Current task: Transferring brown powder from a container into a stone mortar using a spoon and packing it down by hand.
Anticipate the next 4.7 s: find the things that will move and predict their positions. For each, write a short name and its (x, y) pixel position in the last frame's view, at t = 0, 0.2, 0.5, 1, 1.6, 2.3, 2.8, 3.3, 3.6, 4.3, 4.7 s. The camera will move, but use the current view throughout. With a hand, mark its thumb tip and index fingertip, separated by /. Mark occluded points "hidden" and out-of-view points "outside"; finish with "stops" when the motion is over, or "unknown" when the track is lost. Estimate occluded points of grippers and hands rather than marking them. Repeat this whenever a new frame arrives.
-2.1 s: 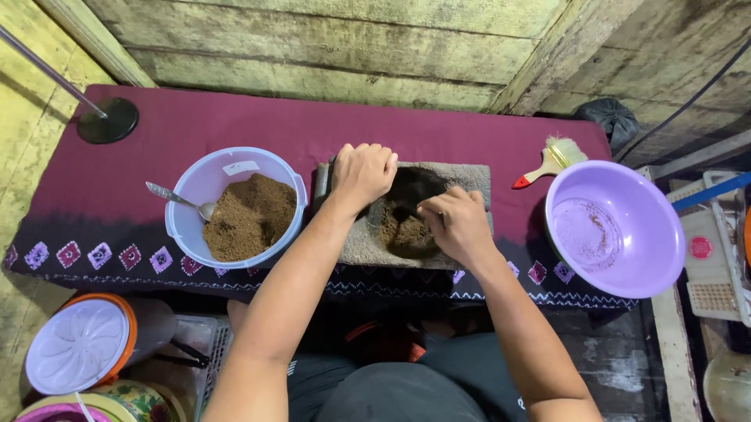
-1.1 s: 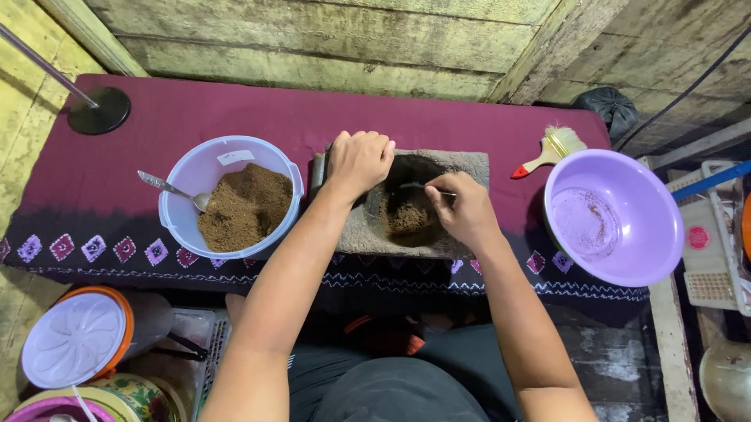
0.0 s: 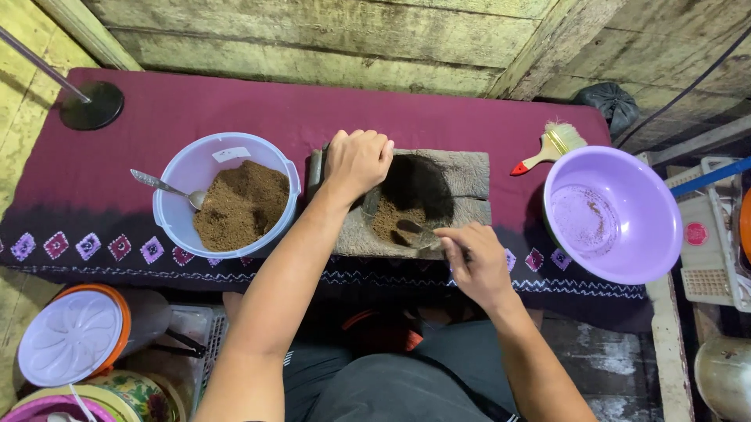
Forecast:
metal spoon: (425, 231) (405, 230) (415, 212) (416, 213) (409, 200) (404, 189) (414, 187) (402, 194) (390, 202) (402, 205) (420, 214)
right hand: (445, 236)/(433, 233) (412, 231)/(410, 229) (427, 202)/(426, 201) (432, 206)/(426, 210) (419, 192)/(418, 194) (420, 190)/(414, 191) (434, 193)/(426, 192) (422, 195)/(418, 193) (407, 198)/(404, 199) (430, 207)/(420, 211) (436, 210)/(428, 206)

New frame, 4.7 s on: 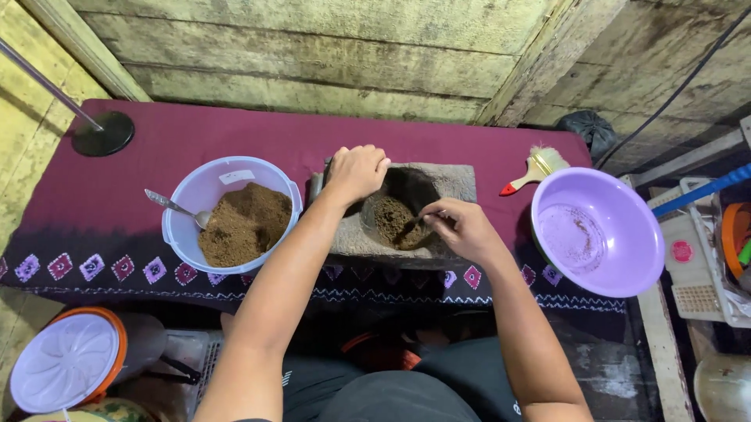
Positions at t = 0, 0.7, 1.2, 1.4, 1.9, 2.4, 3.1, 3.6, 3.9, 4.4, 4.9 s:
metal spoon: (417, 223) (430, 225) (347, 213) (291, 224) (269, 211) (279, 217) (283, 222) (284, 209) (273, 198) (247, 184) (237, 179)
left hand: (386, 161)/(380, 164) (336, 272)/(342, 249) (200, 239)/(221, 233) (176, 211)/(199, 208) (204, 210)/(214, 208) (203, 208)/(215, 208) (204, 209)/(214, 208) (205, 209)/(215, 208) (204, 205)/(215, 205) (168, 198)/(194, 175) (184, 213)/(217, 180)
right hand: (430, 219)/(423, 215) (454, 215)/(448, 215) (380, 203)/(362, 203) (313, 204)/(304, 210) (268, 203)/(270, 205) (269, 215)/(277, 219) (280, 207)/(283, 216) (286, 190)/(287, 206) (282, 175)/(280, 192) (259, 149)/(258, 168) (249, 143)/(251, 161)

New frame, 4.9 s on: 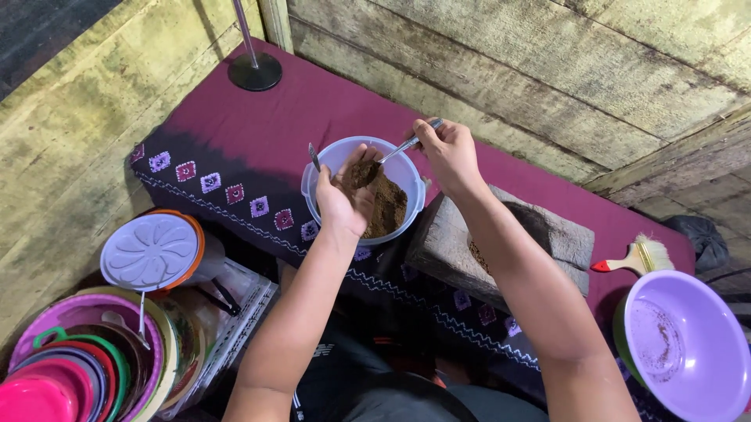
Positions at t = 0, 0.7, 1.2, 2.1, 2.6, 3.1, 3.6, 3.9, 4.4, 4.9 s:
metal spoon: (394, 152) (460, 170) (535, 239) (539, 244) (524, 278) (524, 264) (514, 245) (528, 271) (546, 251) (524, 258)
left hand: (321, 163)/(361, 145) (377, 167)/(425, 155) (471, 165)/(499, 163) (526, 187)/(506, 191) stops
right hand: (422, 124)/(414, 141) (497, 145)/(488, 155) (565, 231)/(558, 232) (555, 253)/(546, 247) (531, 275)/(529, 278) (544, 264)/(537, 261) (535, 248)/(532, 248) (550, 270)/(547, 274) (566, 257)/(558, 248) (538, 258)/(535, 257)

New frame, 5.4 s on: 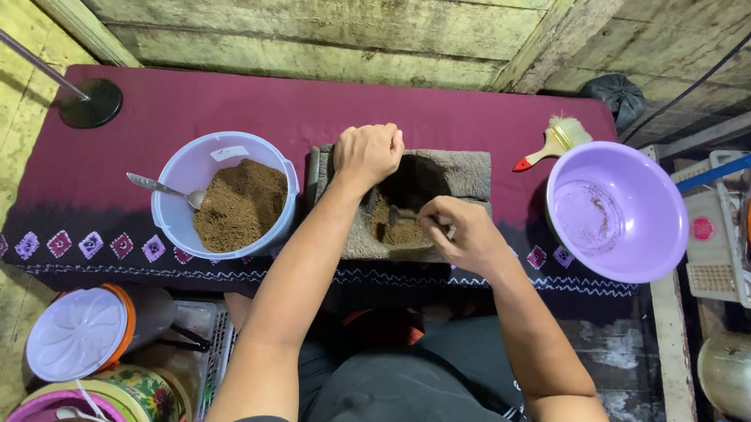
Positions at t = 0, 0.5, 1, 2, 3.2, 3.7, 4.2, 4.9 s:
metal spoon: (412, 215) (423, 201) (416, 211) (416, 210) (409, 204) (422, 190) (418, 222) (406, 179)
left hand: (396, 133)/(386, 144) (398, 133)/(389, 144) (397, 134)/(388, 146) (395, 138)/(386, 147) (396, 136)/(388, 146) (397, 131)/(386, 142) (399, 134)/(388, 142) (383, 117)/(390, 114)
right hand: (427, 222)/(424, 223) (435, 207)/(437, 204) (429, 216)/(427, 217) (430, 225)/(424, 223) (430, 211)/(415, 209) (422, 196)/(419, 188) (431, 215)/(426, 216) (411, 180)/(406, 173)

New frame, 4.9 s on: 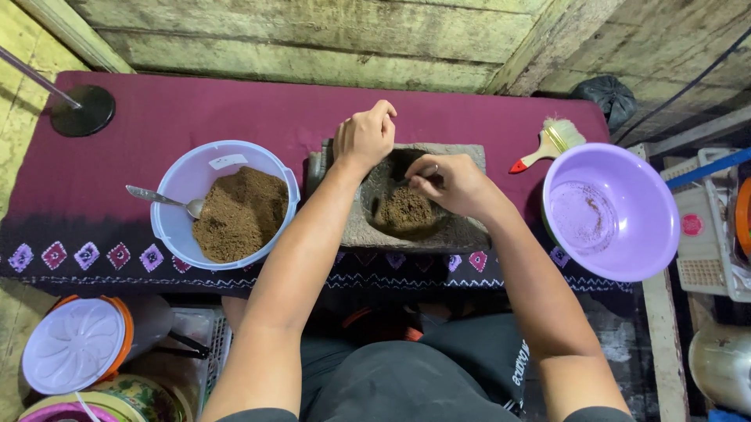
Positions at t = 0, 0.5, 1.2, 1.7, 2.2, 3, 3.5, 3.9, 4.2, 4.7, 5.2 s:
metal spoon: (408, 181) (409, 217) (407, 215) (412, 227) (402, 204) (435, 200) (421, 210) stops
lavender plastic bucket of brown powder: (224, 205) (224, 205) (224, 205) (224, 205) (224, 205) (224, 205) (224, 205) (230, 204) (183, 193) (174, 189) (163, 185)
left hand: (385, 119)/(391, 116) (391, 121)/(395, 124) (394, 121)/(393, 127) (396, 122)/(393, 128) (396, 121)/(392, 129) (353, 138)/(352, 156) (151, 236)/(162, 223) (163, 226)/(156, 213) (107, 215)/(99, 199) (94, 229)/(97, 212) (260, 281)/(273, 274)
right hand: (414, 182)/(409, 175) (424, 215)/(425, 219) (417, 209)/(418, 208) (415, 217)/(419, 221) (418, 205)/(415, 204) (459, 184)/(458, 171) (370, 190)/(352, 181) (286, 185)/(278, 148) (238, 174)/(240, 135) (259, 197)/(244, 159) (441, 249)/(440, 239)

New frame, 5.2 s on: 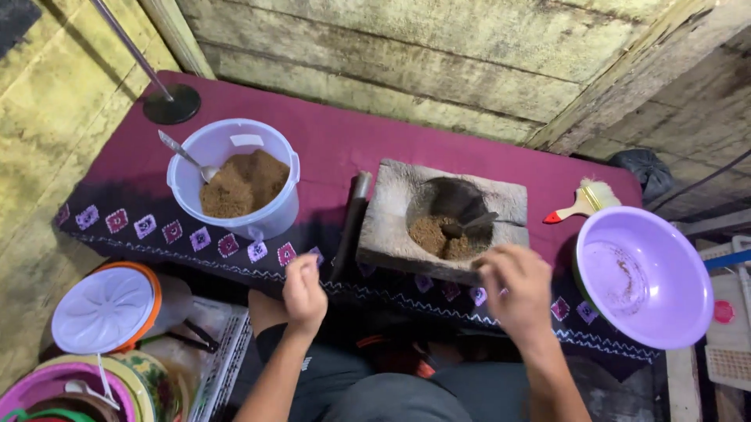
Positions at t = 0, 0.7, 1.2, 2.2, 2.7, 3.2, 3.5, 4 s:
metal spoon: (471, 224) (466, 223) (476, 216) (473, 214) (461, 226) (464, 222) (455, 223) (456, 201)
left hand: (308, 266)/(319, 263) (426, 140)/(415, 155) stops
right hand: (481, 263)/(481, 254) (478, 205)/(474, 199) (484, 202)/(479, 208) (490, 209)/(485, 207) (467, 228)/(466, 229) (475, 220)/(469, 225) (460, 218)/(462, 220) (468, 201)/(467, 204)

